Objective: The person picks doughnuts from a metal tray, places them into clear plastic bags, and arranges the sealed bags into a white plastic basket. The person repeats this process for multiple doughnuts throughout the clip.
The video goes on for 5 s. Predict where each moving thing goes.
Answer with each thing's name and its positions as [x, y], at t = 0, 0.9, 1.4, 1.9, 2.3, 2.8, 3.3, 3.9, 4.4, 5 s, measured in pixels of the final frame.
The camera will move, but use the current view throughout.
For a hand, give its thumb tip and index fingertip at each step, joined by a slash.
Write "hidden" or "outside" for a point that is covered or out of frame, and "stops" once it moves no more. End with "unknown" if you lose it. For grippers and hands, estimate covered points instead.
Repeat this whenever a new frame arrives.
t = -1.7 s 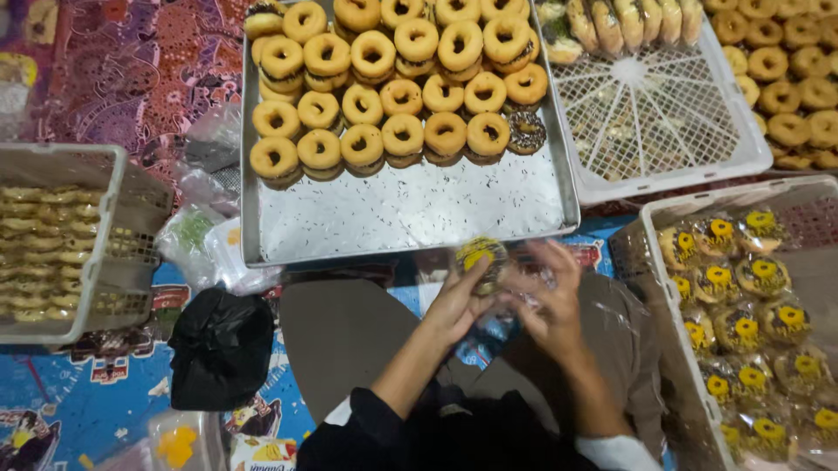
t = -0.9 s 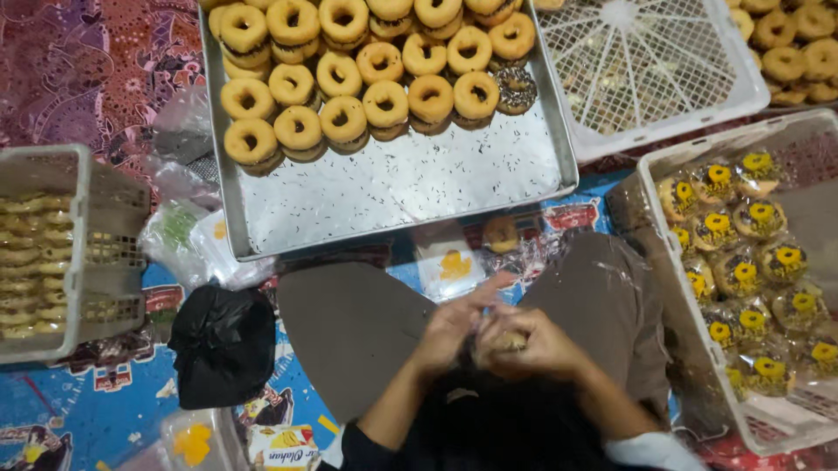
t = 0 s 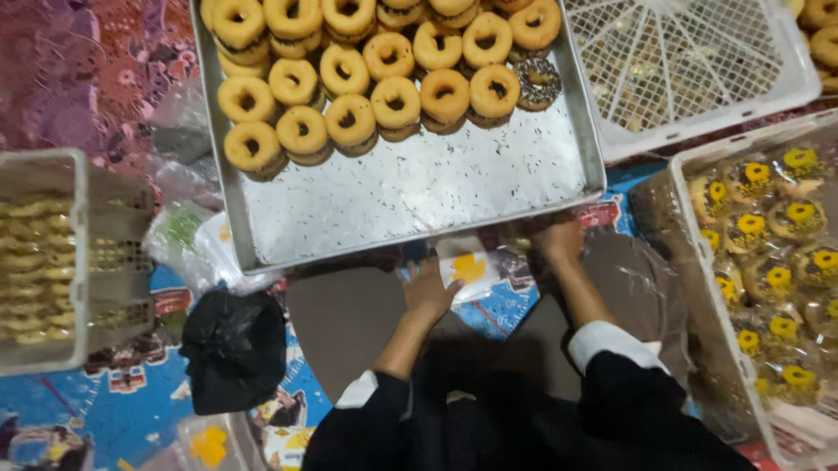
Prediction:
bagged sprinkle doughnut: [540, 233] [529, 242] [529, 242] [529, 242] [529, 242] [529, 242] [529, 242] [529, 242] [550, 294] hidden
chocolate sprinkle doughnut: [445, 96] [445, 96] [487, 300] [506, 300] [491, 280] [521, 397] [476, 404] [498, 291] [545, 290] [761, 268]
clear bag with yellow logo: hidden [371, 295] [421, 231] [493, 259] [487, 265] [521, 389] [478, 403] [497, 291] [542, 291] [754, 269]
left hand: [461, 290]/[436, 266] [348, 279]/[377, 271] [388, 216]/[423, 205] [503, 273]/[492, 241] [500, 278]/[495, 254] [497, 361]/[505, 359] [451, 354]/[469, 336] [484, 311]/[474, 296] [538, 291]/[547, 286] [760, 206]/[764, 203]
right hand: [515, 242]/[519, 227] [441, 176]/[436, 166] [514, 281]/[494, 255] [525, 292]/[516, 257] [521, 301]/[532, 271] [549, 333]/[535, 315] [478, 363]/[473, 356] [511, 285]/[509, 283] [591, 333]/[579, 292] [731, 270]/[756, 238]

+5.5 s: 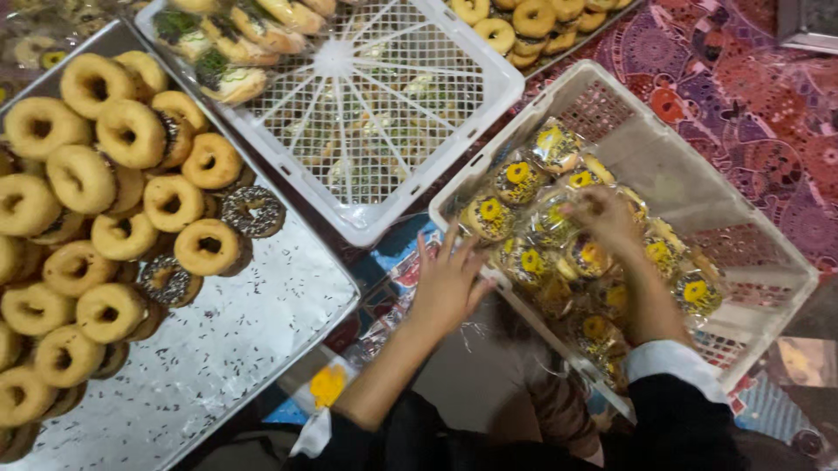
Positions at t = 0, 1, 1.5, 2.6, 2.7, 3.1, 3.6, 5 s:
chocolate sprinkle doughnut: [207, 247] [207, 247] [197, 261] [279, 450] [261, 458] outside outside [352, 345]
clear bag with yellow logo: hidden [336, 400] outside [268, 416] [269, 421] outside outside hidden
left hand: [492, 285]/[480, 260] [319, 427]/[280, 400] outside outside/[244, 446] outside/[230, 461] outside outside [285, 433]/[258, 419]
right hand: [575, 204]/[586, 195] [293, 385]/[285, 366] [149, 352]/[122, 284] outside outside outside outside [287, 429]/[275, 413]

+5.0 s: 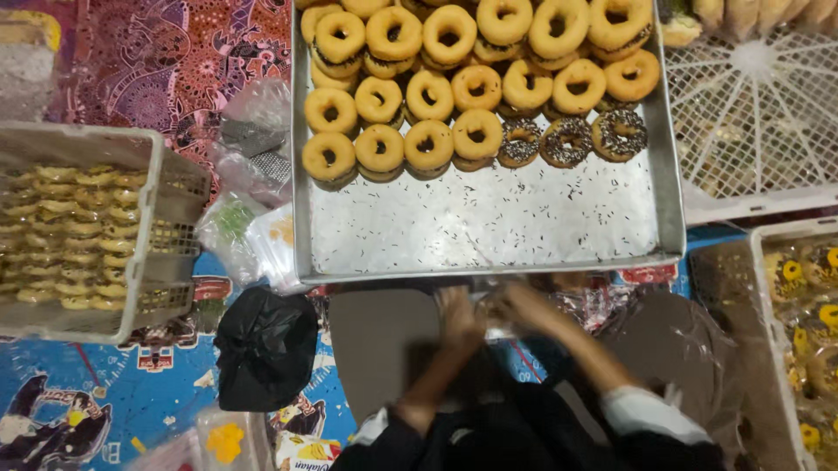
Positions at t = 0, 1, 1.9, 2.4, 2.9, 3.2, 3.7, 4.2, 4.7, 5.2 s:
chocolate sprinkle doughnut: [428, 145] [499, 291] outside [509, 450] [457, 376] [592, 272] [585, 282] stops
clear bag with yellow logo: [487, 311] [493, 248] outside [514, 466] [457, 378] [593, 273] [585, 282] stops
clear bag with yellow logo: hidden hidden hidden hidden hidden hidden hidden [499, 299] [493, 328] [337, 300]
left hand: [488, 303]/[463, 279] [495, 260]/[503, 242] [591, 444]/[606, 433] [478, 397]/[490, 385] [391, 423]/[384, 409] [368, 456]/[358, 453] [381, 423]/[367, 412] [488, 298]/[465, 281] [489, 335]/[471, 293] [320, 297]/[345, 279]
right hand: [498, 301]/[489, 284] [522, 309]/[514, 268] [640, 407]/[638, 389] [515, 389]/[503, 379] [479, 363]/[477, 350] [593, 272]/[598, 259] [544, 318]/[548, 306] [505, 332]/[521, 289] [487, 302]/[487, 290] [401, 254]/[390, 246]

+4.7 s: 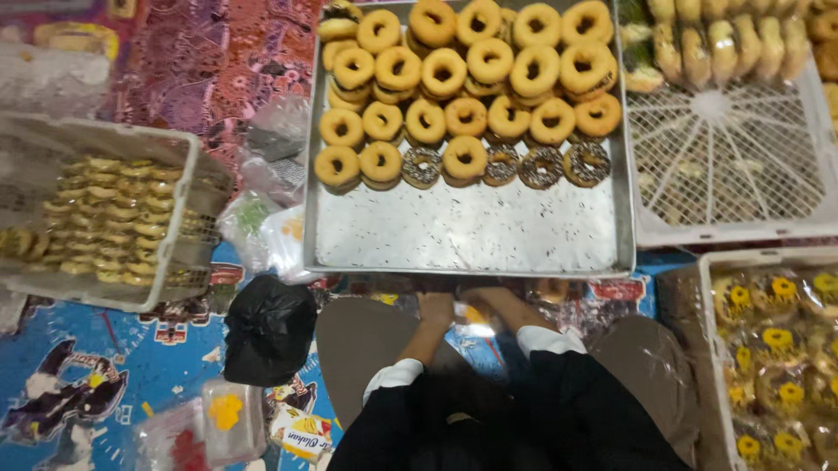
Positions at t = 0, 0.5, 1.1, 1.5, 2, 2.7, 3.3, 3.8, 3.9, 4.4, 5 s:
chocolate sprinkle doughnut: hidden hidden hidden hidden hidden hidden hidden [607, 324] [699, 354] hidden hidden
clear bag with yellow logo: hidden hidden hidden hidden hidden hidden hidden [575, 328] [653, 360] hidden hidden
chocolate sprinkle doughnut: [550, 289] [550, 289] [550, 289] [550, 289] [550, 289] [550, 289] [550, 289] [597, 321] [681, 353] hidden hidden
clear bag with yellow logo: [550, 289] [550, 289] [550, 289] [550, 289] [550, 289] [550, 289] [550, 289] [597, 321] [681, 353] hidden hidden
chocolate sprinkle doughnut: [380, 161] [380, 161] [483, 278] [530, 289] [551, 393] [440, 378] [539, 291] [599, 316] [683, 348] [750, 378] hidden
clear bag with yellow logo: [469, 313] [325, 268] [461, 242] [524, 278] [551, 390] [440, 378] [539, 291] [599, 316] [684, 348] [752, 378] hidden
left hand: [465, 319]/[452, 280] [311, 263]/[335, 251] [443, 224]/[462, 205] [539, 287]/[547, 271] [540, 361]/[545, 362] [409, 345]/[420, 343] [512, 299]/[511, 288] [583, 312]/[589, 315] [640, 331]/[650, 347] [736, 346]/[728, 331] [560, 313]/[560, 304]
right hand: [465, 288]/[466, 278] [383, 230]/[375, 223] [507, 283]/[488, 263] [564, 321]/[585, 285] [575, 374]/[567, 355] [447, 341]/[439, 339] [547, 294]/[548, 290] [620, 365]/[615, 331] [679, 389]/[677, 361] [742, 381]/[761, 360] outside

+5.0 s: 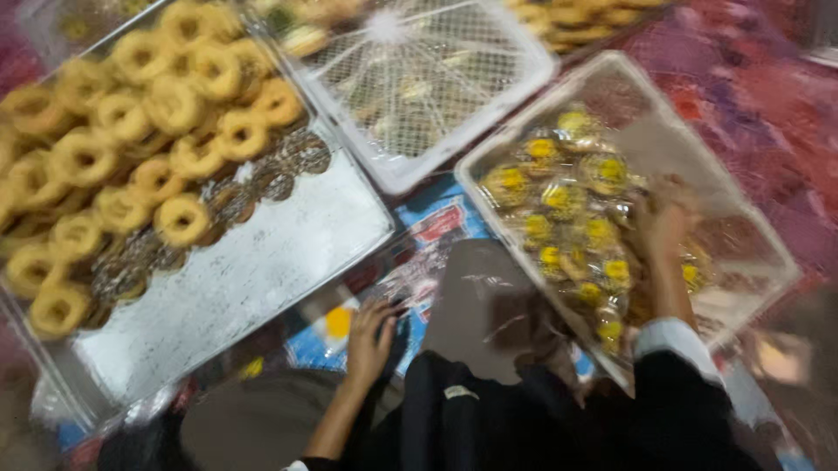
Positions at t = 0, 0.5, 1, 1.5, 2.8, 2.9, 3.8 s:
chocolate sprinkle doughnut: [59, 309] [59, 309] [59, 309] [115, 319] [357, 448] [365, 454] [202, 456]
clear bag with yellow logo: hidden [316, 349] [155, 425] [10, 421] outside outside outside
left hand: [392, 317]/[391, 305] [342, 346]/[311, 314] [186, 418]/[196, 390] [43, 391]/[73, 354] [326, 400]/[341, 384] [346, 413]/[360, 402] outside/[219, 469]
right hand: [631, 204]/[645, 201] [320, 321]/[321, 308] [231, 420]/[216, 423] [125, 339]/[113, 316] [356, 414]/[336, 403] [369, 436]/[346, 425] [254, 430]/[259, 426]

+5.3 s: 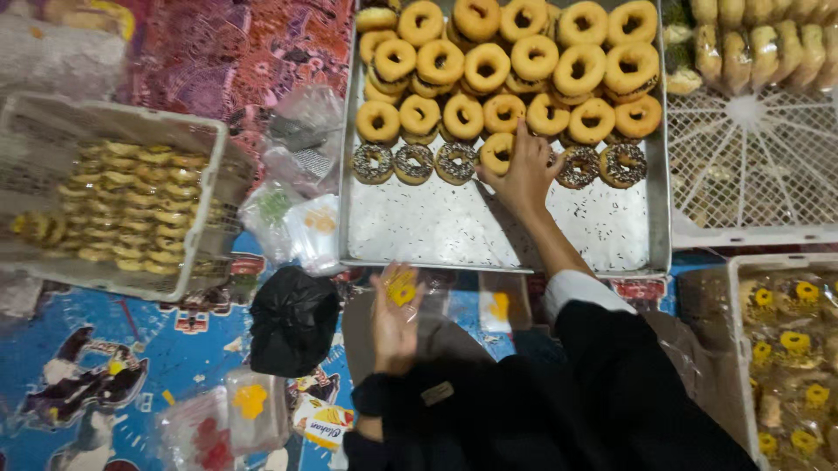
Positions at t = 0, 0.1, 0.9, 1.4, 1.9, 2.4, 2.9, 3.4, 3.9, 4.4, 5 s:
chocolate sprinkle doughnut: [500, 153] [513, 152] [592, 342] [587, 327] [613, 436] [537, 416] [444, 355] [592, 296] [592, 296] [592, 296] hidden
clear bag with yellow logo: [401, 288] [416, 269] [577, 312] [590, 328] [620, 440] [539, 421] [445, 356] [592, 296] [592, 296] [592, 296] hidden
chocolate sprinkle doughnut: [622, 165] [622, 165] [622, 165] [622, 165] [622, 165] [622, 165] [622, 165] [622, 165] [622, 165] [642, 164] [575, 296]
clear bag with yellow logo: hidden hidden hidden hidden hidden hidden hidden [500, 300] [502, 316] [502, 240] [560, 289]
left hand: [374, 280]/[398, 264] [386, 257]/[410, 239] [562, 294]/[587, 270] [599, 330]/[594, 305] [610, 417]/[610, 409] [516, 369]/[539, 359] [435, 375]/[430, 362] [505, 312]/[490, 282] [478, 297]/[484, 291] [478, 237]/[505, 225] [571, 296]/[575, 284]
right hand: [479, 175]/[527, 127] [497, 172]/[535, 131] [637, 372]/[616, 310] [643, 370]/[667, 355] [652, 419]/[654, 404] [537, 382]/[530, 375] [462, 361]/[463, 348] [515, 290]/[518, 281] [529, 349]/[518, 322] [639, 198]/[698, 133] [597, 366]/[704, 343]

